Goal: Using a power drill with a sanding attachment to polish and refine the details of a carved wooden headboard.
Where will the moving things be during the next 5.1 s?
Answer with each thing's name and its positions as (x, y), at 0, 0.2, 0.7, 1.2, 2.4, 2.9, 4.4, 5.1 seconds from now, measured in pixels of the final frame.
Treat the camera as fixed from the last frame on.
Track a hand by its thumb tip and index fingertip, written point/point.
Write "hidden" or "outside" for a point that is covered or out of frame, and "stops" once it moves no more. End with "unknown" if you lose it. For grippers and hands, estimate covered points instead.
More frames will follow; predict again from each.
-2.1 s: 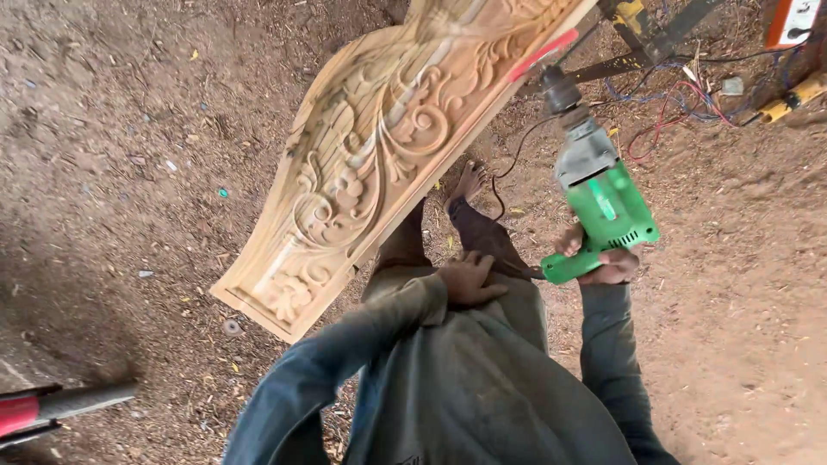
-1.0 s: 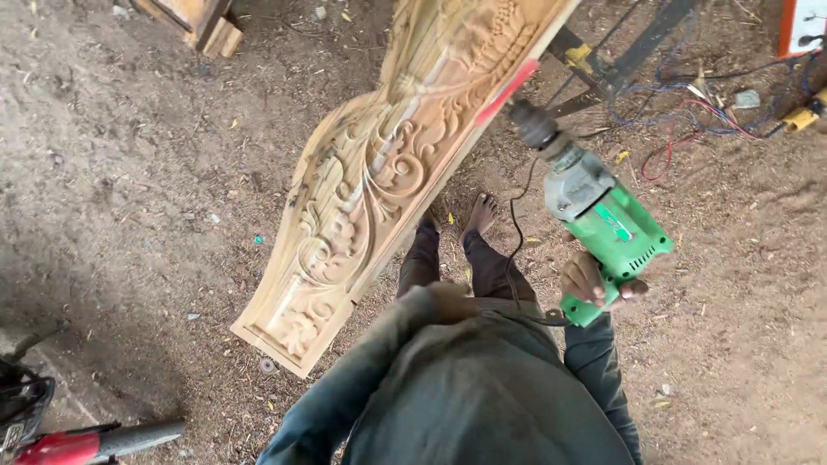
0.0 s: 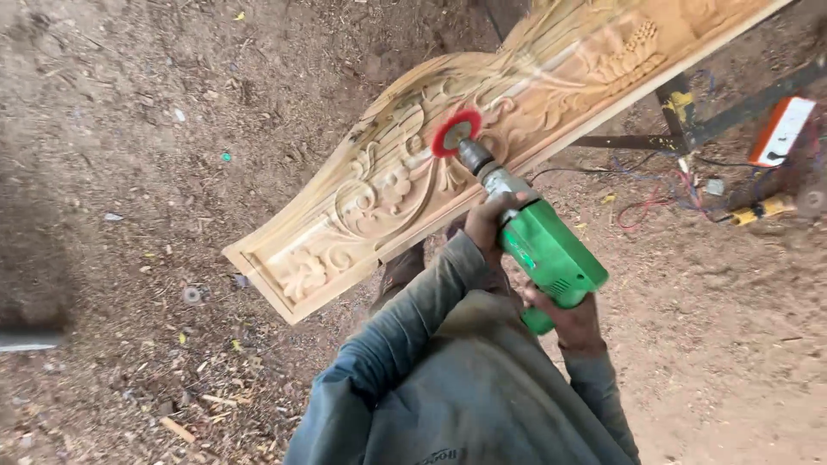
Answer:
green power drill with red sanding wheel: (530, 230) (539, 229) (551, 247) (551, 234) (563, 222) (588, 200) (578, 178) (609, 203)
left hand: (515, 197)/(523, 191) (528, 197)/(538, 191) (539, 213)/(546, 204) (543, 201)/(553, 194) (552, 193)/(561, 194) (588, 159)/(596, 165) (576, 139)/(585, 143) (604, 166)/(614, 171)
right hand: (529, 296)/(534, 272) (544, 297)/(550, 277) (549, 313)/(551, 302) (538, 293)/(553, 269) (556, 286)/(559, 273) (567, 265)/(577, 247) (555, 249)/(569, 223) (596, 277)/(614, 253)

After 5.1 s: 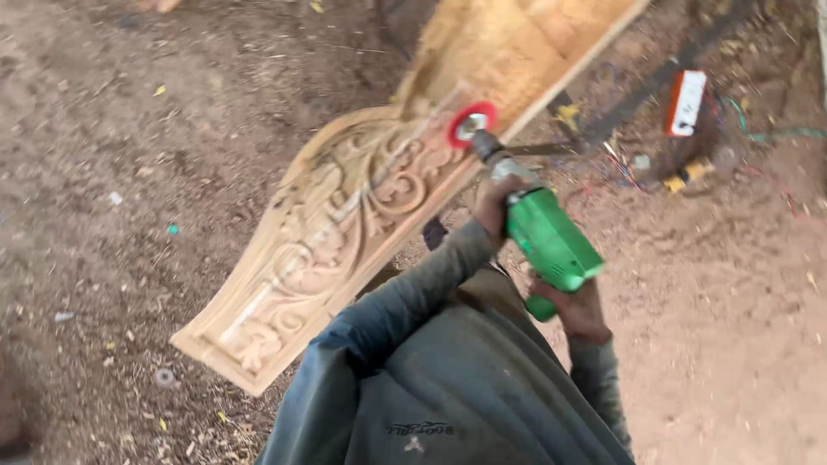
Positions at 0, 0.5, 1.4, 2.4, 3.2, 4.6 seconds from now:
green power drill with red sanding wheel: (532, 213) (567, 194) (586, 174) (541, 227) (524, 229) (523, 204)
left hand: (519, 180)/(531, 183) (554, 158)/(561, 161) (584, 147)/(587, 150) (527, 198)/(531, 199) (501, 203)/(506, 199) (500, 178)/(507, 175)
right hand: (536, 285)/(549, 258) (555, 263)/(561, 242) (580, 245)/(583, 225) (556, 291)/(555, 269) (547, 290)/(546, 266) (530, 273)/(529, 248)

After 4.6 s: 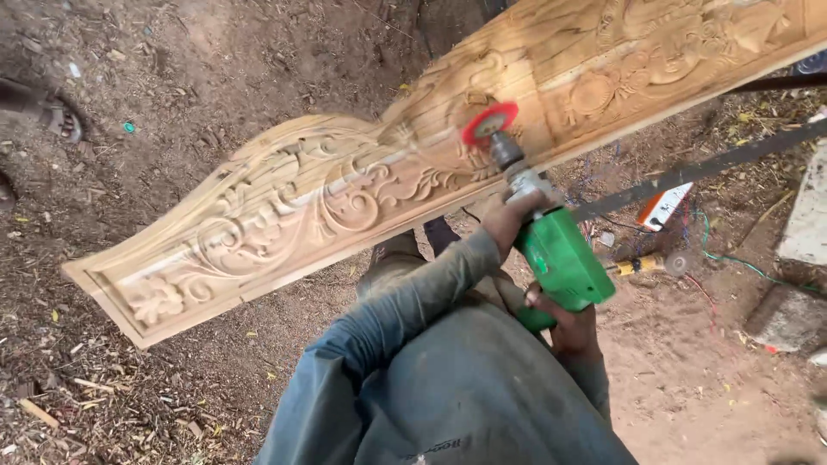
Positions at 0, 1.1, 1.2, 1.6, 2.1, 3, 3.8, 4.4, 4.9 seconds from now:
green power drill with red sanding wheel: (548, 230) (484, 186) (495, 190) (532, 150) (508, 178) (526, 171) (536, 166) (510, 170) (534, 158)
left hand: (536, 197)/(540, 195) (471, 161)/(478, 161) (475, 152)/(488, 153) (514, 111)/(526, 113) (481, 145)/(491, 144) (514, 131)/(528, 132) (533, 125)/(536, 125) (500, 133)/(505, 133) (529, 118)/(542, 126)

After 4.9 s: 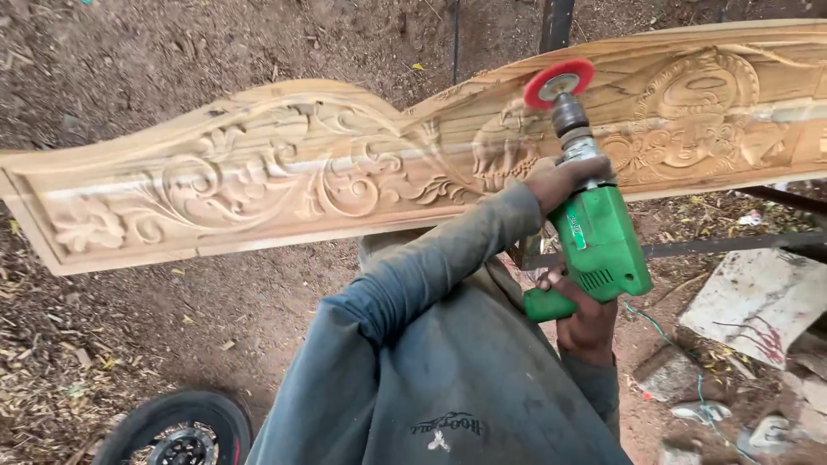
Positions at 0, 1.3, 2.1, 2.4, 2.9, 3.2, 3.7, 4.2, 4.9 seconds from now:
green power drill with red sanding wheel: (592, 207) (558, 210) (531, 198) (540, 230) (555, 226) (566, 215) (574, 236) (570, 248) (564, 249)
left hand: (603, 168)/(602, 178) (565, 174)/(566, 174) (513, 160)/(522, 168) (541, 192)/(546, 195) (566, 193)/(565, 194) (570, 182)/(571, 184) (581, 198)/(582, 199) (573, 213)/(573, 214) (560, 214)/(564, 213)
right hand: (557, 282)/(572, 254) (522, 280)/(535, 257) (518, 275)/(525, 260) (517, 299)/(526, 285) (526, 295)/(534, 273) (543, 287)/(550, 263) (548, 301)/(556, 276) (540, 311)/(545, 293) (533, 311)/(539, 299)

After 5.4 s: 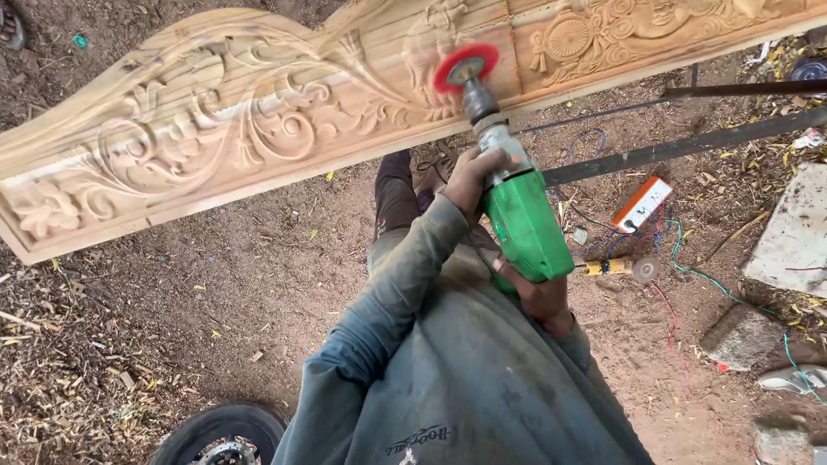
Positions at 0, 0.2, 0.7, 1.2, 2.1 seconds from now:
green power drill with red sanding wheel: (516, 192) (513, 177) (500, 184) (497, 185) (532, 199)
left hand: (502, 153)/(514, 150) (495, 143)/(510, 142) (485, 156)/(504, 151) (484, 158)/(507, 144) (514, 165)/(538, 158)
right hand: (500, 264)/(506, 254) (498, 253)/(504, 243) (493, 263)/(506, 238) (492, 263)/(512, 232) (506, 274)/(520, 247)

